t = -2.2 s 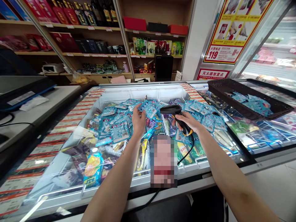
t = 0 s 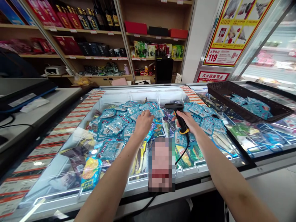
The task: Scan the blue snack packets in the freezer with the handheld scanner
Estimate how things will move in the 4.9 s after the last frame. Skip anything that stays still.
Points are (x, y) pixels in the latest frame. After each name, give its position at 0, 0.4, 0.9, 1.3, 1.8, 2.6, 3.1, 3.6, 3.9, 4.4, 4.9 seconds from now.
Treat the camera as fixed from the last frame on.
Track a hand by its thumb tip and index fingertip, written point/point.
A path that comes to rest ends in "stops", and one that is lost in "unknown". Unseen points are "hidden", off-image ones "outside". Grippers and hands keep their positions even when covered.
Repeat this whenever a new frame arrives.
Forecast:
black and yellow barcode scanner: (179, 115) (178, 116) (176, 118) (176, 120) (175, 119) (175, 120) (175, 120) (185, 113) (191, 112) (197, 111) (208, 110)
blue snack packet: hidden (147, 120) (145, 110) (147, 111) (147, 111) (147, 111) (147, 111) (135, 109) (123, 109) hidden hidden
left hand: (151, 119)/(154, 118) (156, 117)/(148, 116) (143, 113)/(138, 109) (143, 113)/(138, 108) (143, 113)/(138, 108) (143, 113)/(139, 108) (143, 113)/(139, 108) (135, 111)/(129, 105) (132, 113)/(127, 105) (150, 115)/(150, 108) (185, 124)/(182, 109)
right hand: (177, 112)/(175, 116) (177, 113)/(174, 116) (174, 117)/(172, 122) (172, 119)/(171, 122) (173, 119)/(172, 123) (173, 120)/(171, 122) (173, 120)/(171, 122) (184, 110)/(180, 114) (190, 108)/(186, 112) (198, 106)/(191, 110) (209, 106)/(202, 109)

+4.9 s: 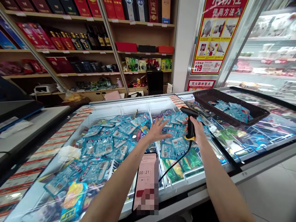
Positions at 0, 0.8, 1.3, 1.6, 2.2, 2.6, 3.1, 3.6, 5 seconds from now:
black and yellow barcode scanner: (190, 121) (178, 118) (169, 119) (170, 121) (167, 117) (162, 125) (159, 130) (160, 129) (163, 128)
blue snack packet: hidden hidden hidden (140, 121) (143, 126) (137, 126) (129, 127) (129, 126) hidden
left hand: (171, 136)/(168, 121) (167, 133)/(166, 122) (150, 126)/(150, 120) (144, 127)/(144, 122) (145, 126)/(137, 118) unknown
right hand: (190, 117)/(186, 120) (178, 115)/(175, 118) (169, 116)/(165, 118) (169, 118)/(166, 120) (166, 116)/(163, 116) (160, 122)/(158, 125) (156, 129)/(155, 132) (157, 128)/(156, 130) (161, 127)/(159, 131)

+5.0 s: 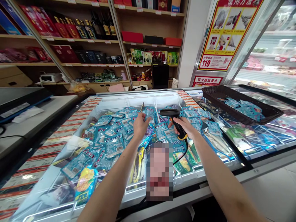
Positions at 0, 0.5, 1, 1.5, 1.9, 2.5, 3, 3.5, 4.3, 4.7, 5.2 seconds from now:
blue snack packet: (147, 117) (141, 116) (141, 116) (141, 116) (141, 116) (133, 115) hidden hidden hidden hidden hidden
blue snack packet: hidden hidden hidden hidden hidden hidden hidden (146, 129) (144, 118) stops
left hand: (151, 118)/(147, 117) (141, 119)/(138, 117) (140, 119)/(137, 116) (140, 119)/(136, 116) (142, 120)/(137, 116) (135, 119)/(129, 113) (144, 122)/(141, 114) (158, 133)/(154, 122) (144, 121)/(135, 112) (142, 120)/(132, 114) (142, 121)/(132, 115)
right hand: (174, 119)/(171, 123) (173, 122)/(169, 124) (173, 123)/(170, 125) (172, 123)/(170, 126) (171, 124)/(169, 126) (173, 122)/(171, 127) (174, 121)/(171, 127) (174, 121)/(172, 125) (174, 122)/(171, 126) (173, 122)/(170, 126) (172, 124)/(170, 129)

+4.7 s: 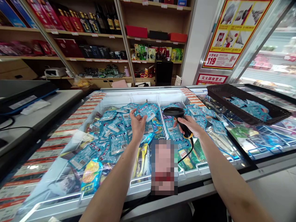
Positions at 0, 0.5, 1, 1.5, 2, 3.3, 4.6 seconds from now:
blue snack packet: (147, 113) (147, 113) (147, 113) (132, 112) (131, 114) hidden hidden
blue snack packet: hidden hidden hidden hidden hidden (156, 127) (154, 114)
left hand: (147, 116)/(137, 109) (146, 116)/(137, 110) (147, 116)/(137, 109) (134, 116)/(124, 107) (142, 117)/(141, 113) (170, 131)/(163, 126) (154, 119)/(149, 116)

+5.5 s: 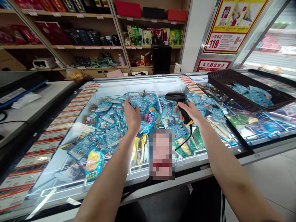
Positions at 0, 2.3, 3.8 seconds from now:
blue snack packet: hidden (144, 101) (132, 99)
left hand: (139, 106)/(131, 97) (145, 106)/(140, 104) (134, 105)/(130, 100)
right hand: (179, 103)/(177, 109) (174, 107)/(171, 110) (181, 100)/(180, 104)

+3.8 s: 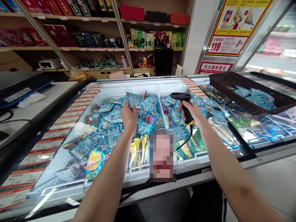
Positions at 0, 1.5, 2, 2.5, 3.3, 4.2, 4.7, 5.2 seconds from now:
black and yellow barcode scanner: (185, 105) (185, 106) (182, 107) (177, 110) (175, 111) (186, 104) stops
blue snack packet: hidden (169, 119) (146, 103) (144, 105) (144, 105) (133, 101) hidden hidden
left hand: (135, 106)/(132, 101) (173, 123)/(166, 118) (145, 105)/(141, 103) (143, 106)/(139, 107) (143, 107)/(140, 106) (138, 106)/(128, 97) (151, 102)/(149, 96) (169, 97)/(164, 98)
right hand: (183, 101)/(181, 106) (183, 102)/(181, 106) (179, 105)/(178, 112) (174, 111)/(174, 117) (172, 113)/(171, 116) (185, 100)/(182, 104) stops

